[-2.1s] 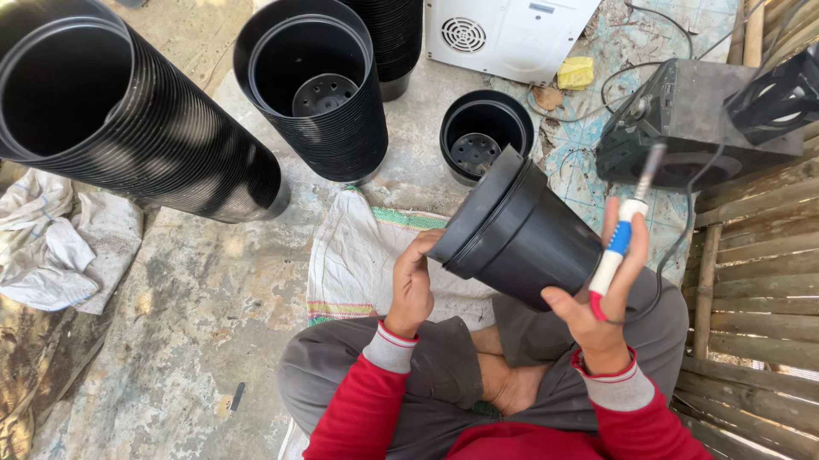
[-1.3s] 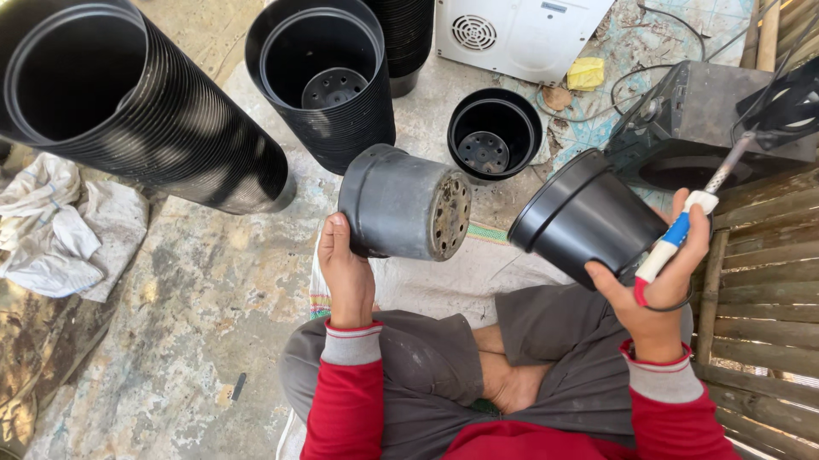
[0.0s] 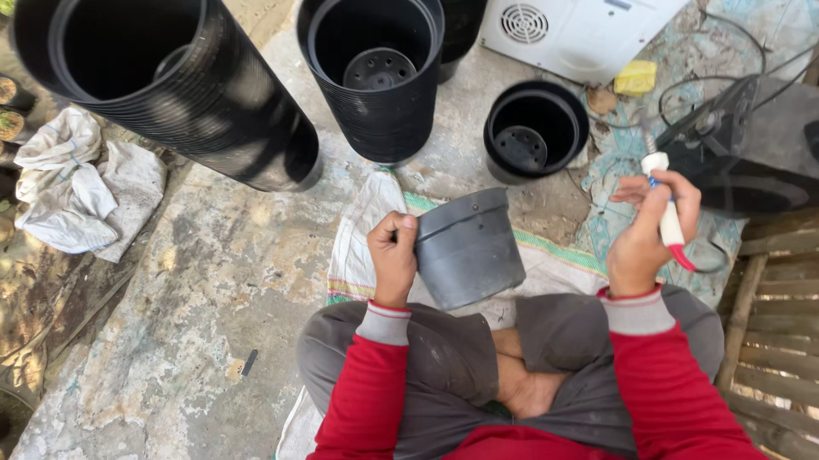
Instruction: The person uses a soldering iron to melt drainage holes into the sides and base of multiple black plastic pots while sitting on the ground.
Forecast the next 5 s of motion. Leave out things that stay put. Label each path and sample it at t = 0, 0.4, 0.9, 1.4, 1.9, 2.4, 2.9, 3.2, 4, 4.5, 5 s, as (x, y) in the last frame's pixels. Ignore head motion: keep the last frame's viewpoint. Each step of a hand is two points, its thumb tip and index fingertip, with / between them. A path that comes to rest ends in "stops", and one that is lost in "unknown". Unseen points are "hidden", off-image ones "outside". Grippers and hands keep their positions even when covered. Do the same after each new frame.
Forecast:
worn gray plastic pot: (468, 248) (516, 292) (515, 277) (504, 262) (503, 263) stops
white and blue soldering iron: (660, 185) (617, 223) (628, 234) (592, 301) (582, 295) (580, 293) (575, 292) (573, 291) (595, 292) (572, 288) (558, 283)
left hand: (409, 218)/(408, 238) (462, 253)/(452, 263) (506, 262)/(493, 257) (499, 243)/(486, 243) (501, 243)/(487, 245) (501, 245)/(487, 247) stops
right hand: (661, 187)/(660, 172) (621, 229)/(611, 213) (628, 240)/(632, 223) (582, 294)/(584, 289) (573, 285)/(575, 284) (570, 284)/(572, 283) (565, 284)/(568, 282) (561, 282)/(564, 281) (584, 282)/(585, 282) (560, 278)/(563, 279) (549, 276)/(554, 276)

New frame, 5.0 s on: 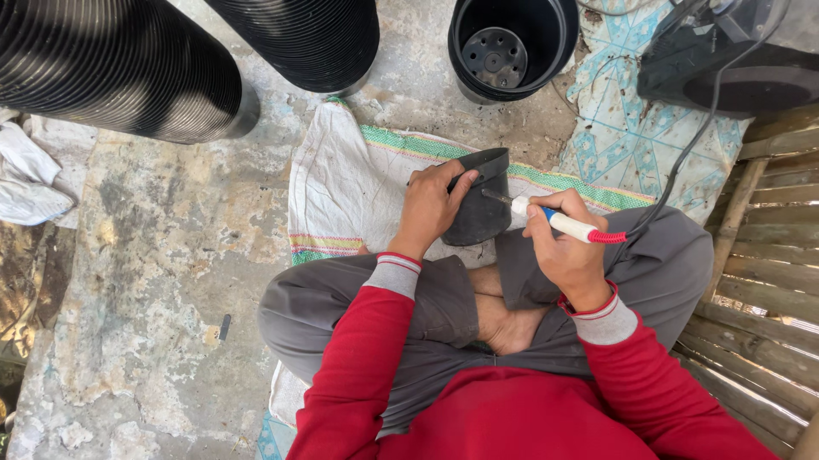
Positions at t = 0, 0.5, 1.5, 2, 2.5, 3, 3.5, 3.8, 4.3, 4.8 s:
worn gray plastic pot: (477, 198) (478, 200) (480, 199) (480, 198) (479, 197) (480, 198) (479, 197) (479, 198) (504, 211) (525, 250)
white and blue soldering iron: (543, 215) (546, 217) (548, 216) (561, 219) (559, 215) (549, 218) (548, 217) (553, 217) (669, 190) (630, 172)
left hand: (475, 175)/(461, 182) (475, 176)/(461, 181) (476, 175)/(461, 182) (475, 174)/(461, 180) (475, 174)/(460, 180) (477, 174)/(463, 181) (476, 174)/(464, 181) (476, 175)/(463, 180) (463, 174)/(457, 187) (456, 192)/(474, 166)
right hand: (532, 207)/(538, 206) (534, 207)/(539, 208) (535, 208)/(540, 209) (550, 210)/(553, 207) (546, 207)/(548, 206) (537, 210)/(542, 209) (536, 209)/(540, 209) (540, 207)/(545, 208) (679, 187)/(674, 183) (629, 169)/(624, 163)

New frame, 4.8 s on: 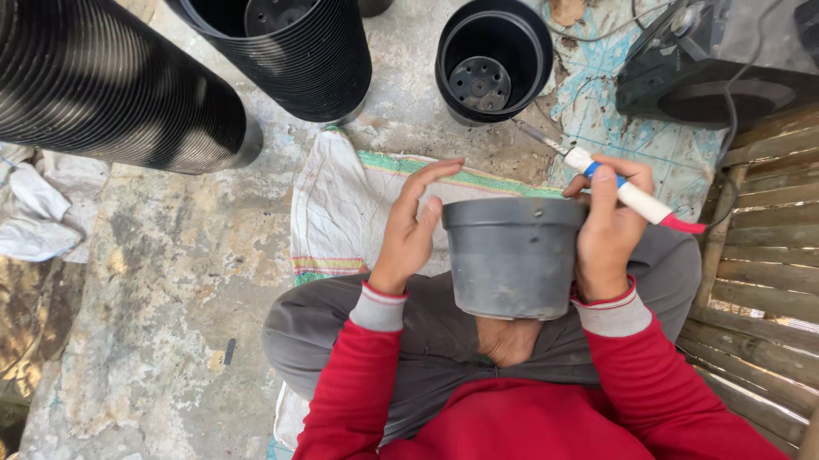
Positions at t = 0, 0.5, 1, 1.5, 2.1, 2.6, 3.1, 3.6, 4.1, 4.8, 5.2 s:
worn gray plastic pot: (512, 256) (484, 203) (475, 201) stops
white and blue soldering iron: (604, 176) (615, 205) (559, 222) (550, 220) (533, 218) (521, 217) (532, 219) (538, 221) (551, 213) (542, 215) (542, 219)
left hand: (438, 200)/(455, 176) (466, 196)/(461, 194) (455, 189)/(457, 181) stops
right hand: (603, 174)/(598, 168) (607, 194)/(608, 192) (550, 215)/(551, 212) (537, 210)/(539, 208) (519, 209)/(527, 208) (509, 213)/(518, 210) (518, 209)/(525, 208) (525, 210)/(531, 209) (540, 203)/(540, 205) (529, 207)/(531, 207) (527, 209)/(530, 209)

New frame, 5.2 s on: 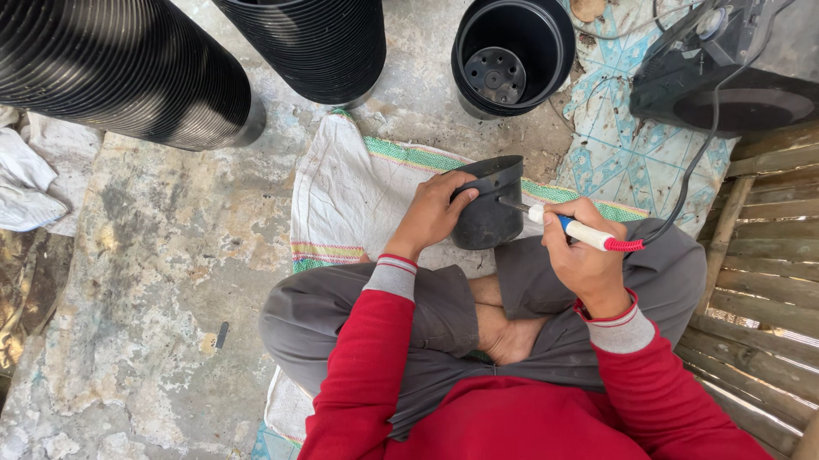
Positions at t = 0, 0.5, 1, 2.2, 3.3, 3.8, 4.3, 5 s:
white and blue soldering iron: (561, 222) (558, 226) (559, 227) (662, 205) (620, 198) (583, 222) (582, 220) (553, 213)
right hand: (546, 212)/(548, 211) (543, 214)/(548, 214) (546, 215)/(548, 215) (667, 196)/(660, 199) (617, 187)/(613, 187) (575, 211)/(573, 210) (574, 210)/(574, 210) (539, 202)/(545, 205)

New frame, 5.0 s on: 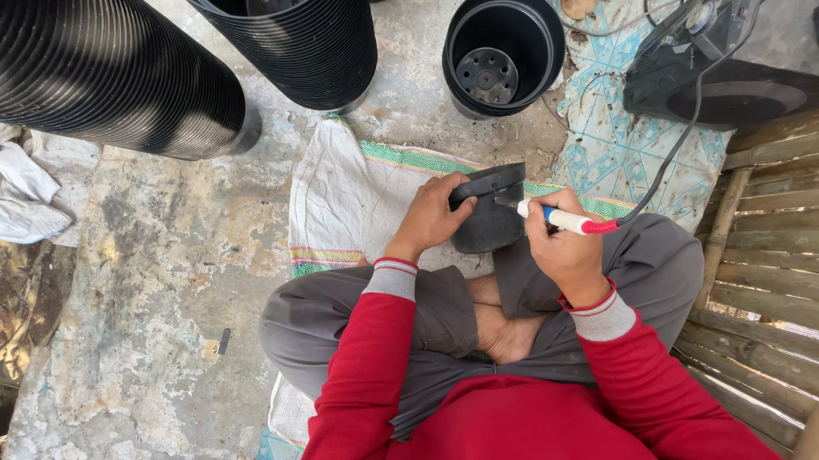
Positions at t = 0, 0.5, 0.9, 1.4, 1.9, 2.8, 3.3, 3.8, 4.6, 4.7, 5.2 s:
worn gray plastic pot: (488, 210) (487, 210) (488, 211) (486, 210) (486, 211) (487, 212) (486, 211) (488, 212) (512, 222) (512, 230) (530, 258)
white and blue soldering iron: (545, 213) (540, 216) (543, 216) (548, 221) (546, 222) (553, 224) (547, 224) (547, 223) (704, 208) (697, 201) (633, 170)
left hand: (474, 201)/(469, 189) (474, 202)/(468, 189) (479, 198)/(470, 193) (479, 196)/(470, 192) (479, 196)/(470, 191) (479, 199)/(470, 194) (481, 197)/(472, 192) (481, 198)/(472, 192) (470, 206)/(467, 204) (469, 212)/(465, 208) (446, 220)/(461, 218)
right hand: (531, 203)/(538, 205) (526, 204)/(534, 207) (524, 208)/(535, 208) (530, 210)/(541, 210) (532, 213)/(539, 212) (536, 212)/(543, 211) (531, 215)/(538, 214) (531, 213)/(539, 212) (711, 202)/(702, 196) (705, 196)/(696, 189) (642, 165)/(627, 153)

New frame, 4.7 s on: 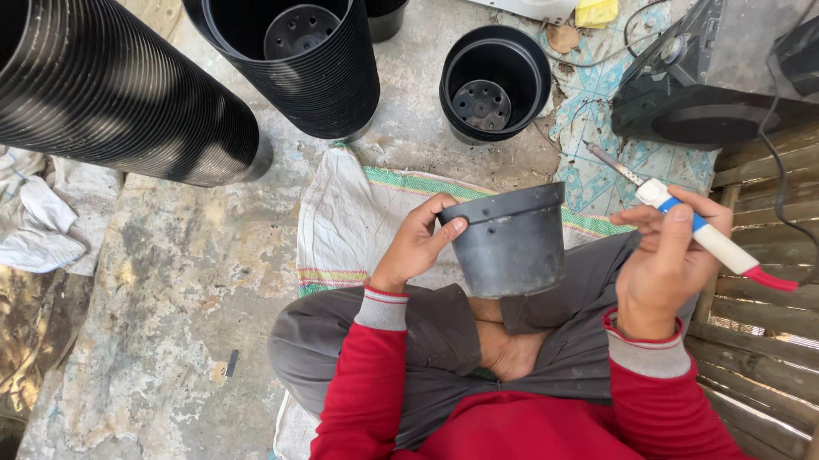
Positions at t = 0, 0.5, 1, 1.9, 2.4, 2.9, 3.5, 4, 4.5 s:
worn gray plastic pot: (508, 240) (525, 266) (517, 277) (466, 211) stops
white and blue soldering iron: (680, 211) (619, 183) (599, 195) (534, 264) (526, 259) (525, 256) (535, 249) (529, 253) (527, 252)
left hand: (466, 223)/(463, 220) (445, 230)/(459, 229) (500, 260)/(490, 232) (457, 186)/(458, 180) (465, 184)/(459, 178) (461, 182)/(459, 177) (456, 180)/(452, 182) stops
right hand: (686, 206)/(678, 199) (627, 178)/(613, 167) (591, 188)/(592, 178) (524, 257)/(528, 250) (515, 252)/(519, 244) (514, 248)/(519, 241) (526, 239)/(530, 234) (519, 244)/(523, 238) (515, 244)/(520, 237)

